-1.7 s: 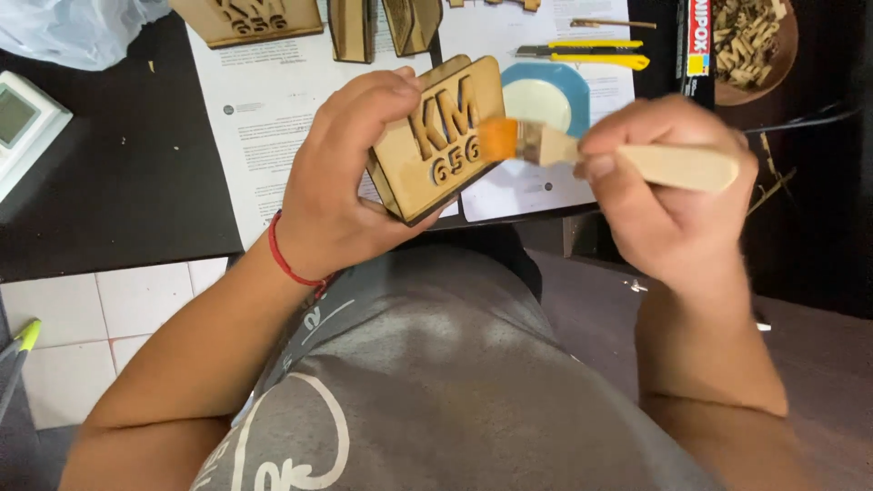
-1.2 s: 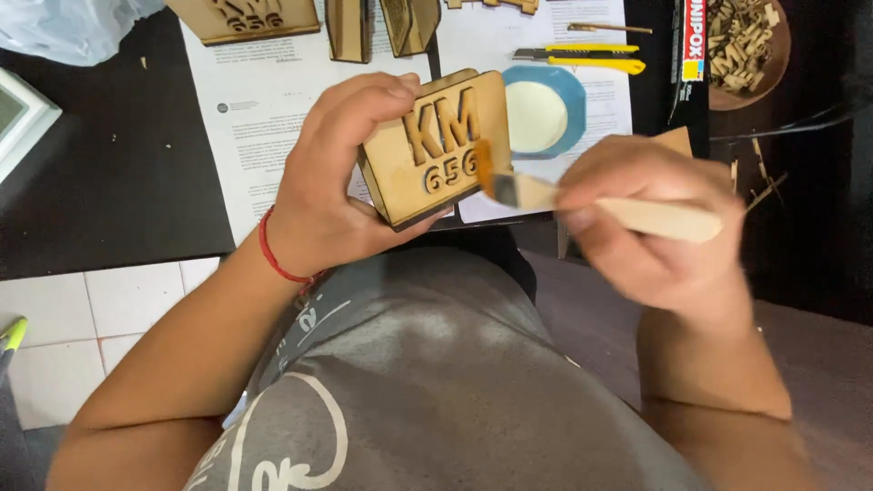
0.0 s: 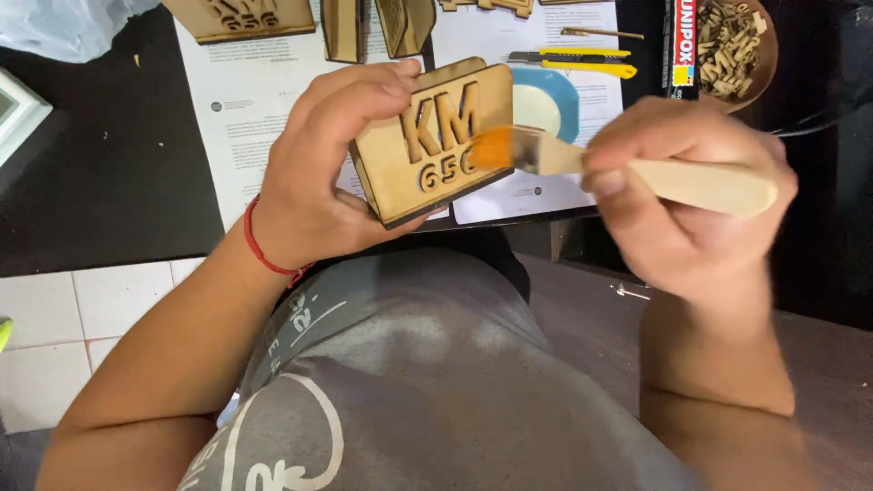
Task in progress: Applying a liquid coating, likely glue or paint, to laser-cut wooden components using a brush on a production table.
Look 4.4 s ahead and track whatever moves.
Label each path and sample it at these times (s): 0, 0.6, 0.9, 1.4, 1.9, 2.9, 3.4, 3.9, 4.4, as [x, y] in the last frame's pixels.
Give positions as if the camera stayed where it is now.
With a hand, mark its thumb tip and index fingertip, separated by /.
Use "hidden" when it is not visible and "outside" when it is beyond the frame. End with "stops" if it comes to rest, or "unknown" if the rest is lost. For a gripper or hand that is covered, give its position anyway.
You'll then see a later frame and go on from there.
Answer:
flat paintbrush with wooden handle and orange bristles: [614, 169] [566, 192] [549, 195] [564, 185] [526, 214] [569, 176] [544, 200] [549, 208] [538, 234]
wooden KM 656 napkin holder: [434, 142] [434, 141] [432, 143] [432, 137] [445, 148] [437, 148] [438, 145] [433, 145] [413, 135]
left hand: [440, 213]/[401, 96] [443, 212]/[411, 100] [449, 210]/[417, 102] [452, 199]/[424, 90] [465, 219]/[401, 42] [478, 201]/[370, 55] [472, 211]/[386, 53] [448, 201]/[396, 47] [429, 211]/[358, 73]
right hand: [597, 155]/[599, 160] [558, 195]/[558, 186] [545, 194]/[537, 192] [551, 179]/[553, 179] [515, 206]/[510, 202] [565, 163]/[574, 159] [535, 198]/[537, 194] [554, 210]/[546, 210] [545, 249]/[536, 244]

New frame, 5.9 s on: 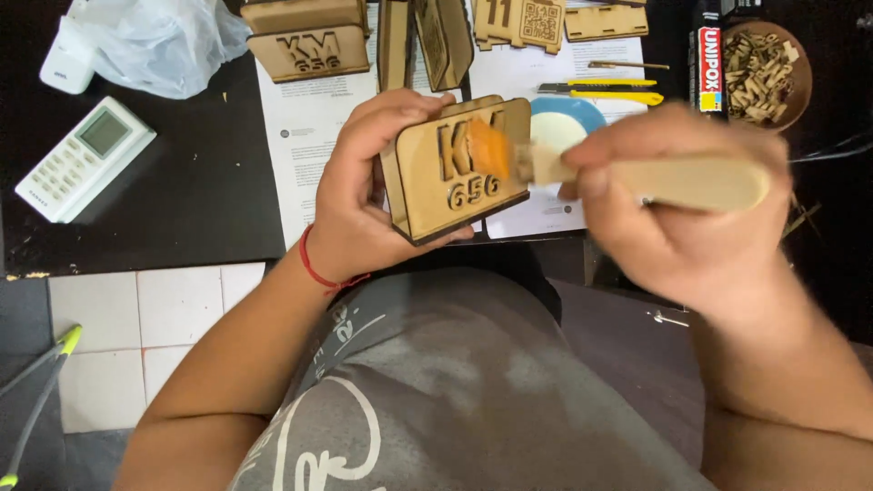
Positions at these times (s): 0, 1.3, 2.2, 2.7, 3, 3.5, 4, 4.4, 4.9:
flat paintbrush with wooden handle and orange bristles: [600, 172] [533, 158] [579, 173] [606, 181] [626, 76] [590, 104] [589, 80] [584, 98] [640, 109]
wooden KM 656 napkin holder: [457, 168] [466, 180] [461, 161] [438, 162] [438, 165] [460, 171] [463, 176] [458, 174] [438, 157]
left hand: [473, 238]/[416, 114] [479, 250]/[438, 108] [467, 233]/[414, 93] [467, 204]/[421, 79] [461, 215]/[421, 84] [473, 241]/[416, 92] [464, 257]/[406, 90] [463, 247]/[407, 95] [452, 222]/[378, 112]
right hand: [592, 163]/[581, 153] [506, 174]/[483, 169] [522, 174]/[503, 173] [610, 185]/[565, 164] [666, 64]/[621, 69] [574, 83]/[556, 74] [575, 60]/[555, 58] [581, 58]/[550, 68] [646, 75]/[655, 85]

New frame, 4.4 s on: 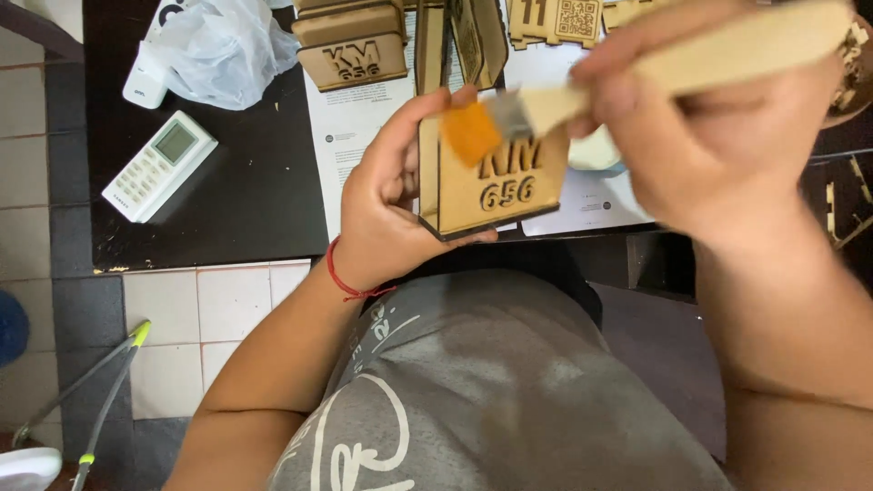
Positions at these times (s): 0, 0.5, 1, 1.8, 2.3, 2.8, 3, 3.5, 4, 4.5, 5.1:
flat paintbrush with wooden handle and orange bristles: [621, 89] [680, 98] [659, 140] [672, 82] [629, 171] [669, 124] [679, 161] [694, 156] [718, 112] [631, 111] [596, 83]
wooden KM 656 napkin holder: [494, 169] [474, 154] [472, 154] [468, 159] [460, 161] [459, 168] [460, 167] [456, 172] [443, 163] [442, 170] [442, 178]
left hand: [498, 241]/[445, 94] [487, 217]/[418, 112] [482, 193]/[430, 143] [476, 202]/[417, 154] [477, 220]/[398, 149] [478, 232]/[387, 146] [479, 228]/[392, 146] [476, 232]/[397, 153] [448, 246]/[363, 105] [441, 252]/[374, 103] [430, 261]/[383, 112]
right hand: [616, 50]/[586, 61] [686, 63]/[696, 73] [659, 125]/[663, 114] [674, 63]/[687, 65] [608, 160]/[621, 148] [648, 111]/[673, 97] [667, 162]/[673, 141] [672, 147]/[679, 126] [750, 96]/[711, 86] [644, 88]/[628, 146] [581, 93]/[556, 110]

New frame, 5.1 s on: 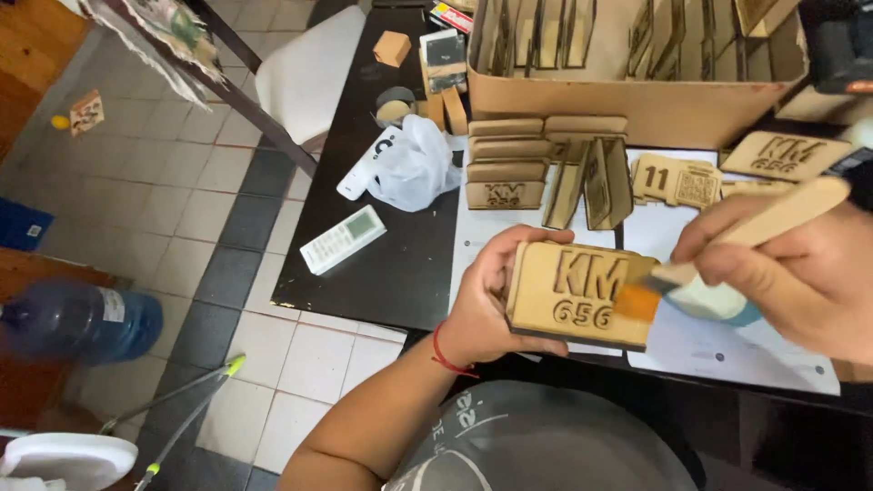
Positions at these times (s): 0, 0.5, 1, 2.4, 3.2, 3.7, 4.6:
flat paintbrush with wooden handle and orange bristles: [720, 248] [730, 269] [790, 217] [762, 297] [709, 346] [780, 309] [808, 295]
wooden KM 656 napkin holder: [580, 293] [575, 279] [572, 285] [582, 302] [582, 292] [586, 305] [587, 310]
left hand: [557, 356]/[541, 237] [557, 337]/[537, 222] [551, 344]/[535, 228] [574, 370]/[537, 258] [578, 363]/[541, 249] [580, 369]/[545, 253] [577, 375]/[546, 260]
right hand: [707, 254]/[680, 260] [707, 270]/[690, 283] [786, 186]/[747, 206] [723, 270]/[723, 275] [678, 333]/[679, 336] [740, 275]/[708, 298] [785, 248]/[789, 269]

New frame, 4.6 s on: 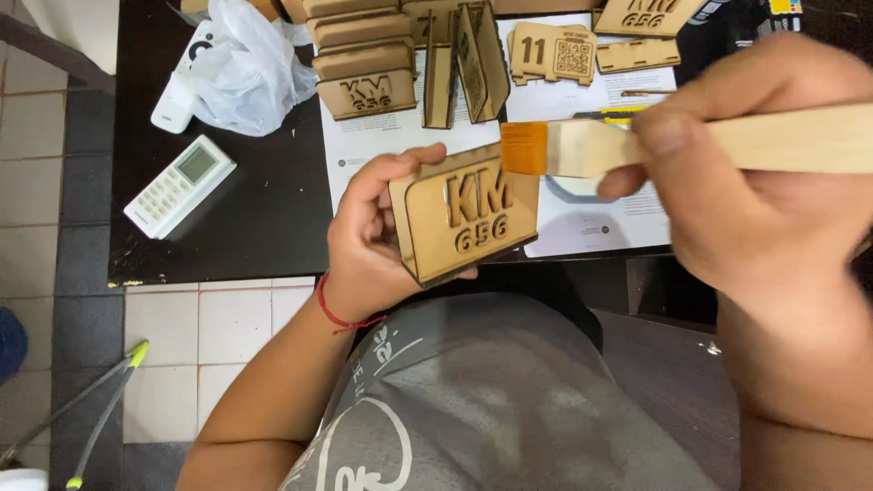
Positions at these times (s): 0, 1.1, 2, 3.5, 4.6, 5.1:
flat paintbrush with wooden handle and orange bristles: [675, 147] [562, 263] [559, 246] [620, 173] [648, 191] [801, 130]
wooden KM 656 napkin holder: [467, 214] [433, 168] [437, 179] [439, 188] [431, 180] [412, 176]
left hand: [469, 285]/[411, 164] [447, 209]/[374, 171] [470, 238]/[370, 177] [465, 254]/[385, 161] [461, 238]/[370, 158] [425, 233]/[344, 132]
right hand: [651, 96]/[656, 122] [538, 283]/[547, 249] [545, 251]/[550, 235] [573, 155]/[577, 155] [614, 177]/[615, 172] [843, 127]/[787, 104]

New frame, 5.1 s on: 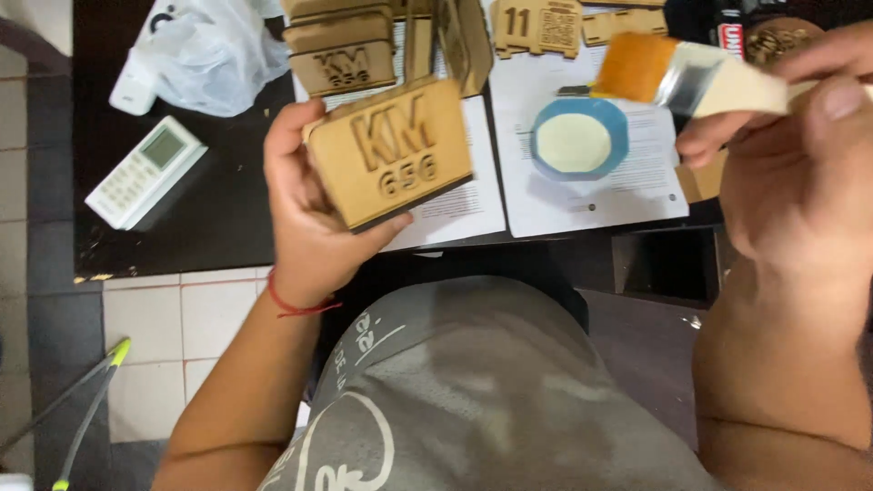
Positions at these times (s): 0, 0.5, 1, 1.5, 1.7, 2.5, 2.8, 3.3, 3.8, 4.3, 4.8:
flat paintbrush with wooden handle and orange bristles: [791, 95] [653, 119] [629, 141] [628, 164] [613, 163] [443, 182] [480, 138] [490, 166] [538, 124] [524, 206] [529, 225]
wooden KM 656 napkin holder: [390, 153] [403, 171] [381, 178] [382, 187] [382, 187] [382, 187] [382, 187] [382, 187] hidden hidden hidden
wooden KM 656 napkin holder: [341, 63] [341, 63] [341, 63] [340, 66] [301, 75] [276, 146] [305, 175] [318, 176] [334, 194] [430, 239] [396, 227]
left hand: [407, 214]/[316, 107] [402, 217]/[381, 146] [310, 201]/[351, 157] [303, 64]/[301, 71] [258, 43]/[260, 67] [184, 115]/[215, 127] [200, 118]/[230, 124] [210, 110]/[236, 119] [215, 122]/[248, 132] [322, 252]/[333, 152] [397, 280]/[382, 196]
right hand: [835, 90]/[777, 68] [662, 124]/[654, 111] [642, 153]/[637, 135] [638, 178]/[631, 141] [620, 179]/[610, 143] [443, 190]/[416, 177] [448, 151]/[427, 129] [475, 182]/[436, 158] [544, 168]/[498, 118] [475, 265]/[510, 223] [488, 256]/[516, 239]

